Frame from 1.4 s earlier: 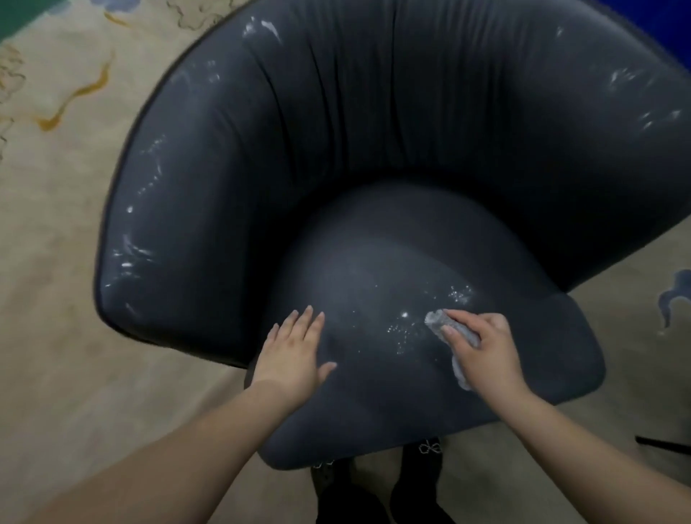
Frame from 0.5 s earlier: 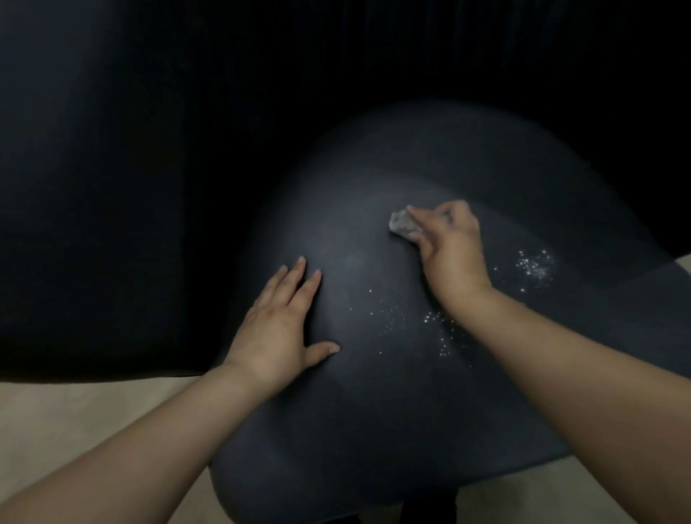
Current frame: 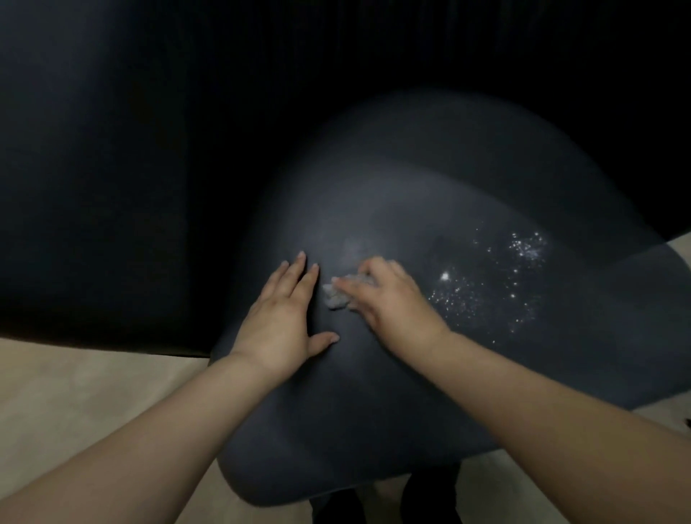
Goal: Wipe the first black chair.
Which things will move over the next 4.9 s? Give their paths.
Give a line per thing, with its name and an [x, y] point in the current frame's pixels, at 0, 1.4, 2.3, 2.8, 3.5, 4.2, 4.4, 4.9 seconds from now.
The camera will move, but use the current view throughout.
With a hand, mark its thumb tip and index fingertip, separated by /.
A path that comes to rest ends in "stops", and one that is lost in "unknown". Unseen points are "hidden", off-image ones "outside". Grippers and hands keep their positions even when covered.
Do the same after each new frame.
small grey cloth: [348, 292] [478, 239] [491, 251] [565, 252] [546, 293] [485, 212] [447, 122] [143, 93]
left hand: [338, 332]/[314, 256] [413, 307]/[392, 224] [452, 298]/[439, 208] [449, 298]/[436, 212] [402, 341]/[401, 258] [334, 255]/[316, 164] [180, 177]/[151, 21] outside
right hand: [354, 302]/[337, 281] [484, 248]/[481, 225] [495, 265]/[485, 240] [563, 264]/[570, 234] [543, 309]/[554, 280] [484, 213]/[483, 177] [443, 121]/[440, 72] [132, 70]/[125, 1]

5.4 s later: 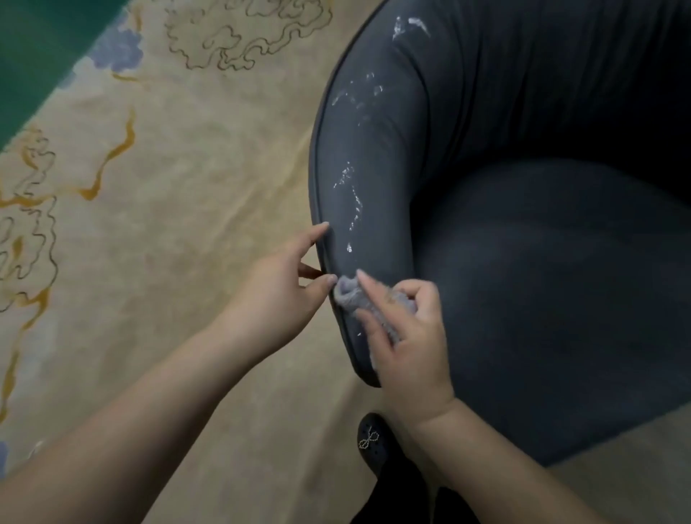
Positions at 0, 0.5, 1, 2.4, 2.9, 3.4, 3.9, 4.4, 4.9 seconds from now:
small grey cloth: [369, 304] [394, 286] [370, 290] [367, 160] [361, 150] [346, 109] [371, 85] [399, 29] [451, 17]
left hand: [331, 276]/[329, 218] [331, 306]/[322, 229] [315, 305]/[320, 240] [349, 232]/[313, 146] [335, 187]/[314, 101] [339, 148]/[324, 68] [353, 126]/[345, 45] [374, 96]/[365, 15] [390, 34]/outside
right hand: [361, 305]/[364, 268] [392, 279]/[398, 248] [368, 289]/[369, 254] [358, 162]/[360, 130] [354, 153]/[357, 120] [339, 111]/[335, 88] [363, 88]/[362, 66] [394, 33]/[398, 8] [450, 12]/outside

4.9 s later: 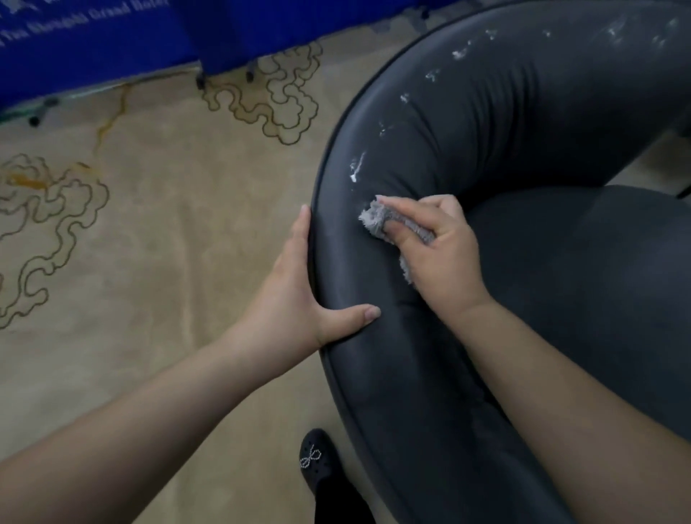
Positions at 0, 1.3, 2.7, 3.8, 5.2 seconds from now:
small grey cloth: [395, 227] [430, 244] [406, 115] [479, 35] [652, 18]
left hand: [382, 315]/[309, 199] [365, 261]/[318, 147] [392, 146]/[375, 63] [436, 79]/[462, 7] [556, 23]/outside
right hand: [388, 222]/[384, 193] [416, 236]/[423, 205] [385, 117]/[392, 89] [469, 28]/[486, 10] [649, 11]/outside

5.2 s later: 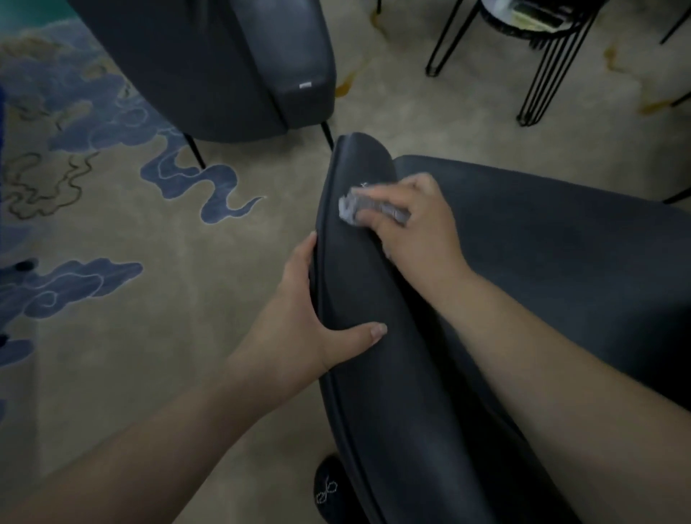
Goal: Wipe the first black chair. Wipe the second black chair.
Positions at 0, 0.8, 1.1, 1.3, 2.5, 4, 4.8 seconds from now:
small grey cloth: [373, 208] [387, 219] [395, 175] [405, 231] [483, 172] outside outside
left hand: [382, 333]/[325, 229] [389, 251]/[348, 171] [390, 249]/[341, 164] [390, 249]/[339, 166] [270, 211]/[242, 140] outside outside
right hand: [355, 207]/[352, 180] [375, 221]/[374, 190] [389, 176]/[390, 156] [394, 234]/[395, 204] [477, 166]/[473, 145] outside outside

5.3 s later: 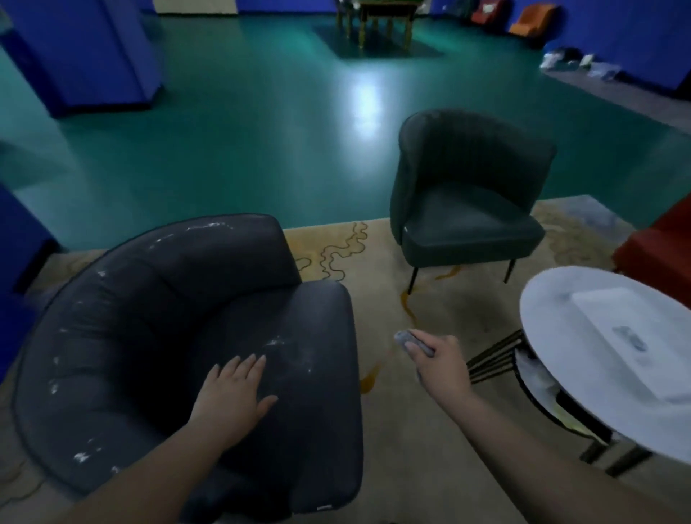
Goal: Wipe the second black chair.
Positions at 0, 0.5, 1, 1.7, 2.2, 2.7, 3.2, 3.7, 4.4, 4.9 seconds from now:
small grey cloth: [412, 344] [359, 287] [314, 251] [293, 278] [286, 330] [258, 378] [250, 390] [258, 402] [277, 409] [263, 381]
left hand: [276, 391]/[262, 347] [262, 353]/[237, 325] [233, 324]/[203, 308] [275, 361]/[241, 373] [290, 396]/[259, 414] [292, 411]/[249, 425] [293, 413]/[250, 426] [293, 415]/[248, 434] [293, 416]/[250, 435] [294, 412]/[251, 428]
right hand: [408, 343]/[407, 335] [357, 283]/[355, 278] [311, 248]/[308, 244] [288, 279]/[283, 282] [282, 331]/[274, 331] [259, 379]/[245, 379] [253, 388]/[240, 390] [262, 402]/[247, 404] [279, 409]/[272, 411] [265, 379]/[253, 381]

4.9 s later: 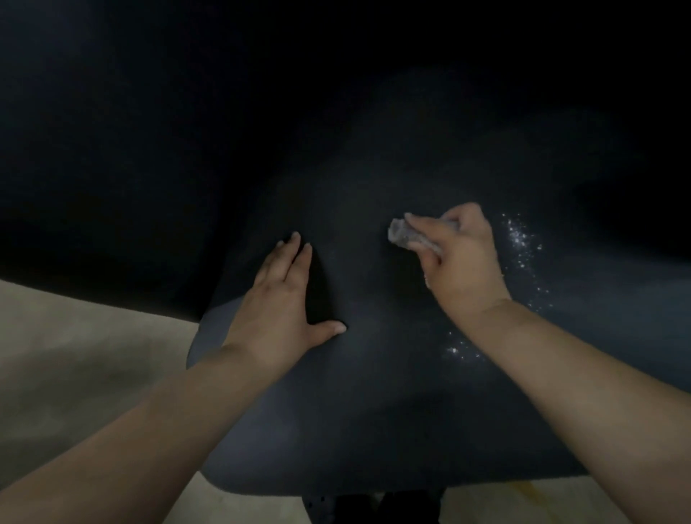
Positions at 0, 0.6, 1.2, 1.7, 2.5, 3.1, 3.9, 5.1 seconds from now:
small grey cloth: [413, 234] [532, 207] [572, 207] [627, 271] [551, 218] [485, 237] [488, 301] [361, 305]
left hand: [347, 325]/[309, 235] [446, 281]/[438, 192] [427, 249]/[429, 187] [427, 251]/[431, 193] [415, 273]/[421, 217] [414, 276]/[421, 218] [390, 317]/[397, 259] [317, 362]/[309, 292]
right hand: [418, 240]/[409, 213] [538, 216]/[535, 188] [579, 224]/[581, 191] [634, 279]/[641, 250] [557, 228]/[570, 191] [493, 245]/[480, 222] [492, 321]/[498, 285] [365, 321]/[362, 285]

